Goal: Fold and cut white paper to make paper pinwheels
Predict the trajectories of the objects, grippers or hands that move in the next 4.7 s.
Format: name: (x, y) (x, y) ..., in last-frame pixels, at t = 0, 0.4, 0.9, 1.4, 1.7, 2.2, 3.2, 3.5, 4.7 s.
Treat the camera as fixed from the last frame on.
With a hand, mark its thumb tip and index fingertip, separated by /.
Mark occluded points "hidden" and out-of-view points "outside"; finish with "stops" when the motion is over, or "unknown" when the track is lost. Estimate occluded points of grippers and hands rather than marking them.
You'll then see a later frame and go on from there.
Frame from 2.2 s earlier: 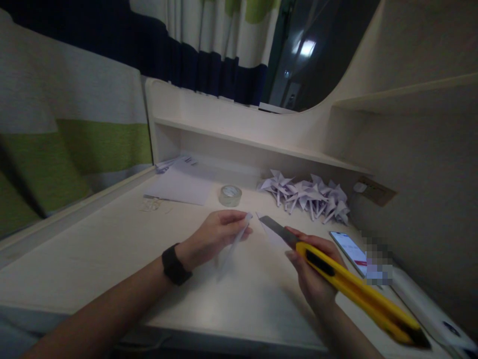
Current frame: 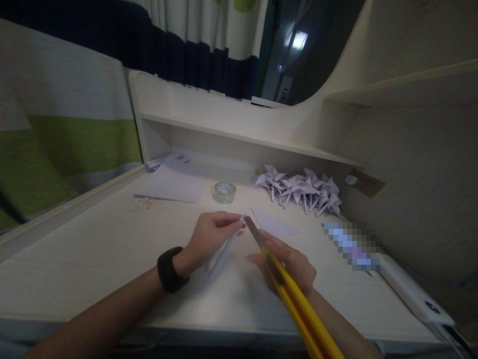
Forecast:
yellow utility knife: (288, 289) (288, 290) (313, 276) (295, 242) (309, 276) (292, 310) (316, 253) (313, 282) (304, 294)
rolled white paper stick: (225, 247) (224, 247) (224, 232) (225, 234) (225, 235) (226, 236) (216, 238) (220, 241) (228, 256)
left hand: (247, 223)/(248, 220) (245, 223)/(248, 222) (240, 221)/(247, 217) (232, 226)/(245, 217) (238, 220)/(245, 216) (243, 228)/(245, 231) (238, 226)/(240, 229) (240, 224)/(244, 229) (245, 231)/(251, 228)
right hand: (250, 257)/(262, 242) (251, 262)/(266, 243) (259, 240)/(274, 235) (277, 222)/(271, 225) (264, 241)/(277, 236) (273, 266)/(259, 263) (269, 234)/(279, 224) (263, 249)/(273, 234) (256, 255)/(271, 237)

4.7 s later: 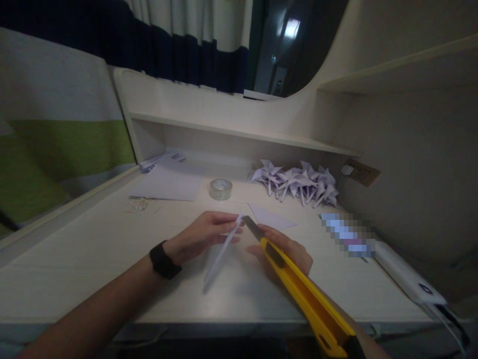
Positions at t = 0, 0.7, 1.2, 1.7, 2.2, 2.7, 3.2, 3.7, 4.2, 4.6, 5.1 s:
yellow utility knife: (297, 284) (296, 284) (293, 288) (293, 290) (295, 287) (321, 253) (319, 269) (283, 295) (322, 276) (321, 283) (311, 275)
rolled white paper stick: (223, 251) (224, 255) (224, 255) (223, 243) (225, 232) (227, 229) (228, 226) (228, 234) (215, 236) (207, 226) hidden
left hand: (239, 226)/(246, 223) (239, 229)/(246, 223) (242, 231)/(247, 226) (240, 230)/(246, 220) (239, 225)/(245, 213) (228, 226)/(247, 213) (240, 221)/(246, 214) (242, 228)/(246, 231) (236, 224)/(240, 226) (234, 223)/(230, 229) unknown
right hand: (251, 249)/(264, 230) (253, 248)/(262, 229) (249, 254)/(262, 235) (247, 259)/(263, 244) (249, 259)/(269, 242) (282, 230)/(287, 238) (271, 237)/(284, 241) (257, 265)/(253, 256) (280, 246)/(288, 236) (299, 256)/(299, 249) (305, 250)/(300, 242)

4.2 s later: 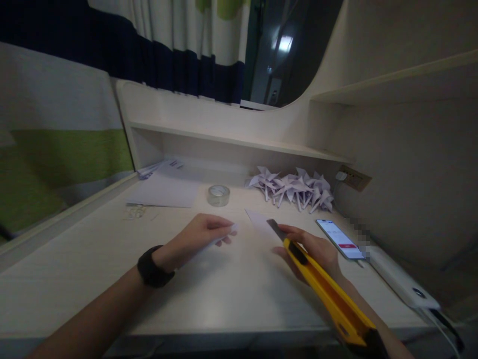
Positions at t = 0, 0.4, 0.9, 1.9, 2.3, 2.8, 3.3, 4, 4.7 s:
yellow utility knife: (317, 281) (317, 288) (308, 281) (300, 268) (287, 249) (284, 243) (285, 242) stops
rolled white paper stick: (213, 242) (204, 233) hidden hidden hidden hidden hidden (217, 216) (217, 216)
folded white paper triangle: (263, 223) (263, 223) (263, 223) (254, 213) (229, 208) (233, 211) (235, 215) (237, 259) (236, 279)
left hand: (234, 230)/(237, 232) (232, 230)/(228, 236) unknown
right hand: (276, 251)/(284, 242) (296, 261)/(296, 255) (302, 255)/(297, 248) (300, 251)/(295, 246) (282, 235)/(272, 228) (283, 229)/(270, 225) (286, 231)/(272, 221) (243, 244)/(242, 246) (243, 258)/(242, 259)

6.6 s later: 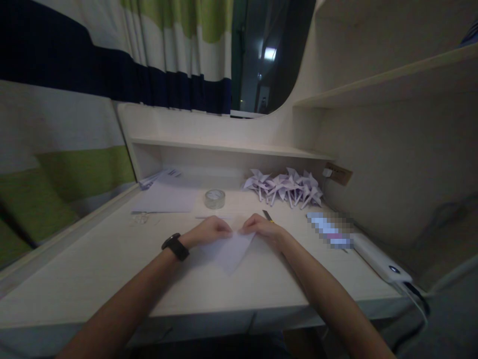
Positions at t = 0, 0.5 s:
folded white paper triangle: (228, 250) (221, 233)
left hand: (233, 234)/(232, 238) (222, 220)/(218, 227)
right hand: (241, 233)/(244, 236) (252, 217)/(249, 220)

